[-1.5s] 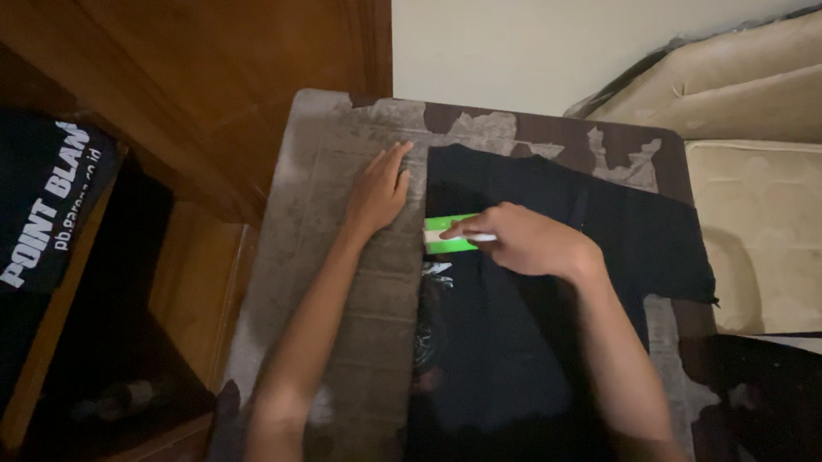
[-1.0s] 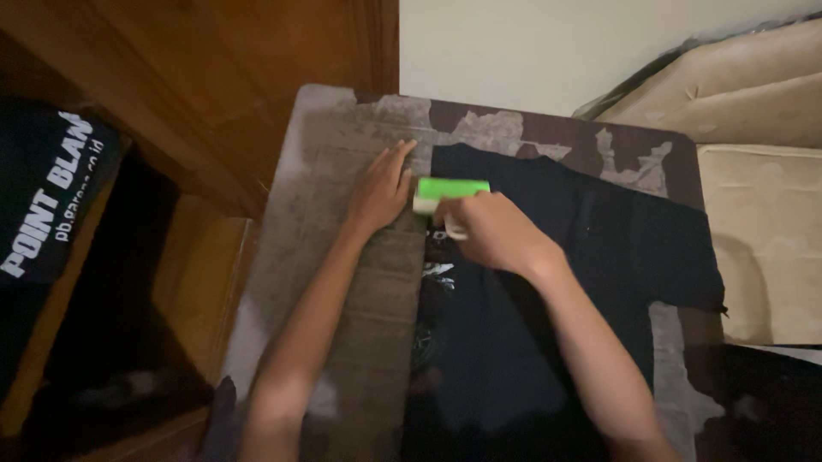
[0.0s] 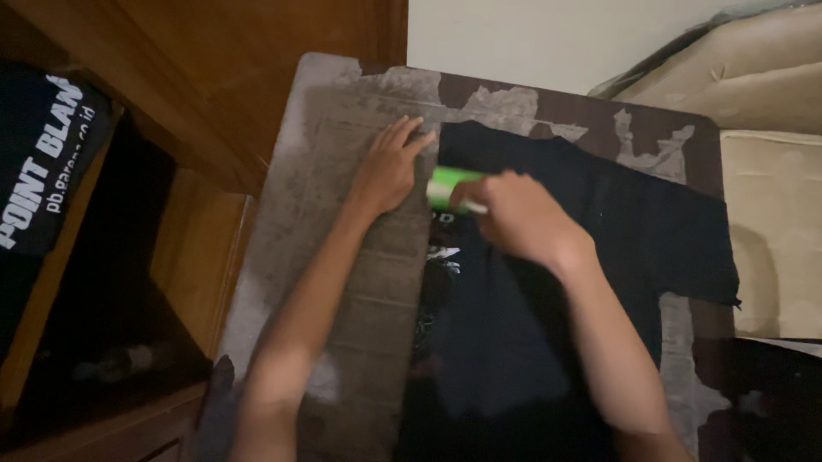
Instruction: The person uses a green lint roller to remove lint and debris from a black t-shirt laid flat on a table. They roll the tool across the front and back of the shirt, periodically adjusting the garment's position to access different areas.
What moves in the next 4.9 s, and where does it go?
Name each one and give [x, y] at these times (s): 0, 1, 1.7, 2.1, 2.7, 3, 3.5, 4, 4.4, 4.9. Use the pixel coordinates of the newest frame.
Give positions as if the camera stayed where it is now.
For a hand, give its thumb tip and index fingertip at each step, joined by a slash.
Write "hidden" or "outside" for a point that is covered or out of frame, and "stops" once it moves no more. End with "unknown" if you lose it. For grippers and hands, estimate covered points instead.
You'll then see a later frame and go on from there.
green lint roller with white handle: [460, 194] [476, 140] [471, 136] [454, 242] [474, 205] [473, 130] [473, 161] [458, 234] [469, 225] [453, 254]
left hand: [406, 157]/[432, 131] [404, 154]/[422, 133] [405, 151]/[423, 123] [426, 148]/[428, 136] [422, 145]/[425, 124] [419, 148]/[422, 123] [416, 149]/[416, 123] [397, 200]/[386, 159] [454, 398]/[454, 342] outside/[486, 415]
right hand: [484, 218]/[454, 203] [489, 192]/[451, 162] [476, 191]/[454, 163] [504, 255]/[467, 252] [520, 219]/[480, 217] [492, 177]/[456, 160] [493, 188]/[466, 177] [478, 272]/[448, 250] [467, 257]/[448, 236] [457, 292]/[438, 272]

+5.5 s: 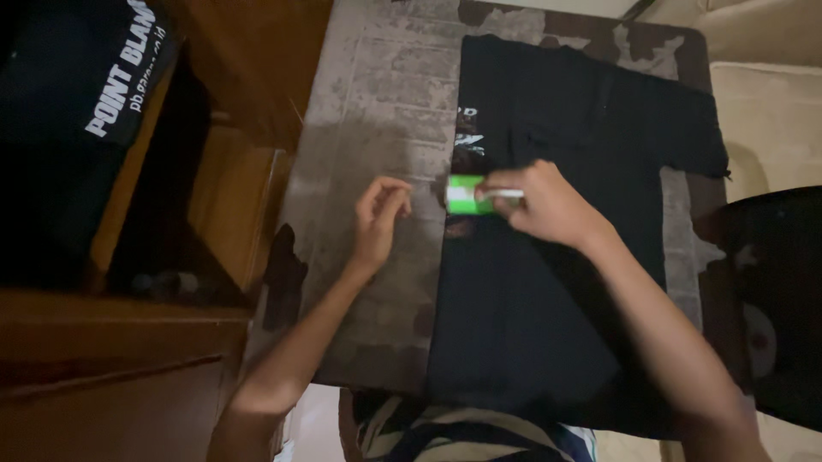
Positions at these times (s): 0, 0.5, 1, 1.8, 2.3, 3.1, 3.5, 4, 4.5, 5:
green lint roller with white handle: [473, 195] [457, 293] [472, 191] [478, 291] [477, 385] [467, 331] [467, 324] [465, 301] [472, 270] [471, 274]
left hand: [401, 191]/[408, 193] [422, 203]/[430, 190] [405, 191]/[413, 171] [419, 199]/[428, 195] [416, 200]/[427, 195] [417, 200]/[428, 197] [419, 201]/[427, 196] [416, 202]/[426, 197] stops
right hand: [502, 204]/[478, 192] [469, 346]/[451, 316] [485, 230]/[460, 204] [491, 336]/[473, 311] [506, 440]/[480, 414] [487, 384]/[454, 354] [480, 380]/[454, 334] [469, 346]/[452, 313] [482, 325]/[463, 289] [479, 319]/[462, 278]

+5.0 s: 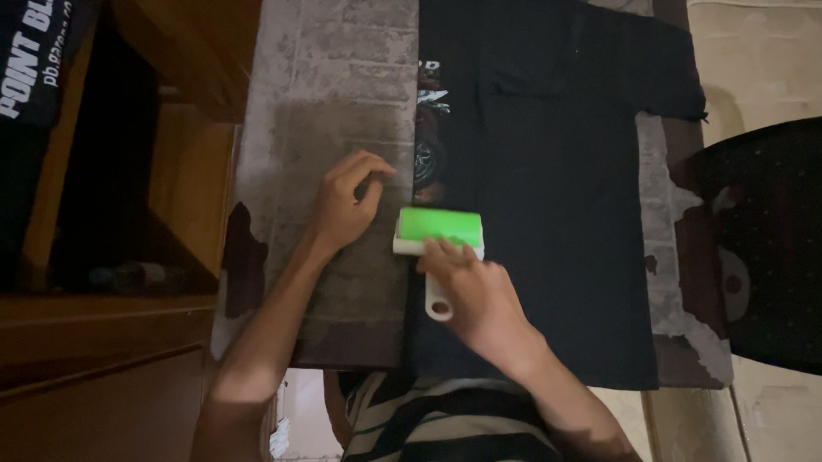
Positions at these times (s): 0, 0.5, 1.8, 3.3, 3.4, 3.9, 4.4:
green lint roller with white handle: [439, 245] [438, 257] [436, 301] [435, 232] [435, 254] [435, 262] [445, 253]
right hand: [451, 292]/[429, 250] [461, 307]/[426, 268] [453, 345]/[423, 299] [448, 289]/[421, 252] [442, 311]/[419, 269] [462, 307]/[424, 271] [467, 305]/[441, 278]

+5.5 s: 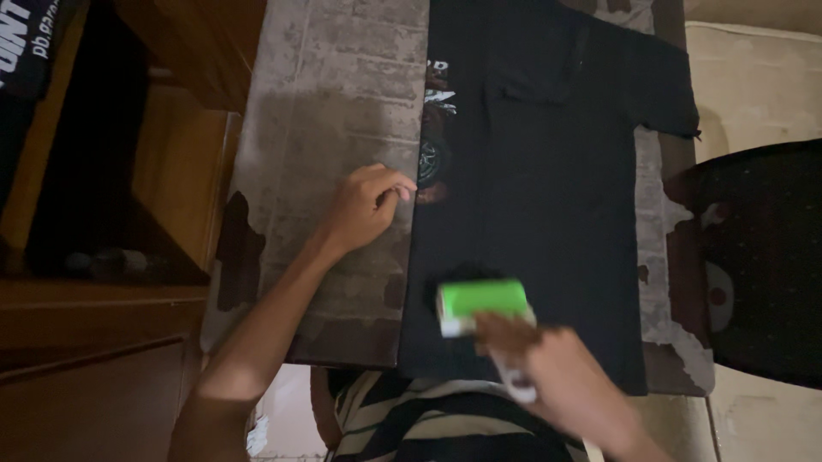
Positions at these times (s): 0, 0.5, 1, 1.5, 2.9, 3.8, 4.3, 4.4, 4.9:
green lint roller with white handle: [487, 320] [460, 322] [456, 243] [453, 250] [449, 229] [427, 350] [428, 296] [422, 339] [443, 228]
right hand: [516, 384]/[490, 361] [482, 385]/[454, 352] [465, 299]/[440, 263] [472, 306]/[446, 259] [455, 288]/[434, 252] [440, 400]/[414, 361] [433, 350]/[415, 311] [427, 388]/[403, 347] [441, 289]/[427, 256]

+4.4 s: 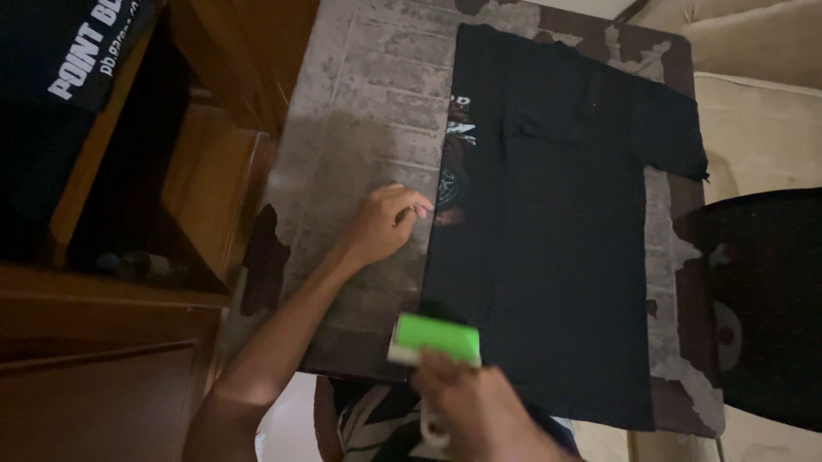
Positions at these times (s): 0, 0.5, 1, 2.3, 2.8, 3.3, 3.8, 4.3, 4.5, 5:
green lint roller with white handle: [435, 354] [462, 248] [457, 267] [446, 349] [458, 291] [467, 235] [460, 315] [456, 335] [457, 324] [460, 318]
left hand: [407, 209]/[425, 208] [411, 208]/[427, 206] [415, 208]/[430, 204] [412, 207]/[427, 200] [420, 201]/[423, 193] [418, 193]/[413, 189] [411, 183]/[406, 178] [414, 184]/[402, 183] [411, 186]/[405, 185] [412, 196]/[410, 192]
right hand: [439, 403]/[417, 360] [457, 307]/[445, 273] [465, 318]/[445, 275] [452, 407]/[429, 359] [462, 344]/[447, 299] [467, 286]/[451, 248] [473, 374]/[447, 326] [465, 395]/[439, 348] [474, 378]/[443, 325] [466, 377]/[446, 335]

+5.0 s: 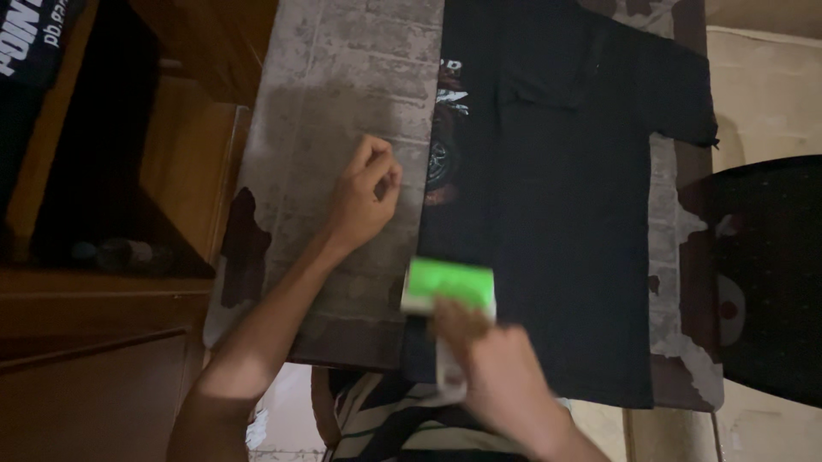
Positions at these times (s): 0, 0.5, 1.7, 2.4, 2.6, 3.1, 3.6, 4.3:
green lint roller with white handle: [450, 302] [463, 203] [470, 356] [494, 276] [492, 184] [485, 17] [496, 148] [455, 34]
left hand: [396, 175]/[393, 170] [393, 180]/[395, 173] [438, 209]/[445, 173] [424, 266]/[423, 167] [423, 275]/[422, 161] [433, 255]/[423, 190] [425, 76]/[425, 53] [399, 49]/[409, 15]
right hand: [457, 362]/[435, 319] [462, 251]/[446, 217] [486, 422]/[455, 373] [516, 326]/[487, 297] [512, 236]/[488, 201] [492, 53]/[472, 35] [530, 172]/[494, 163] [472, 72]/[449, 53]

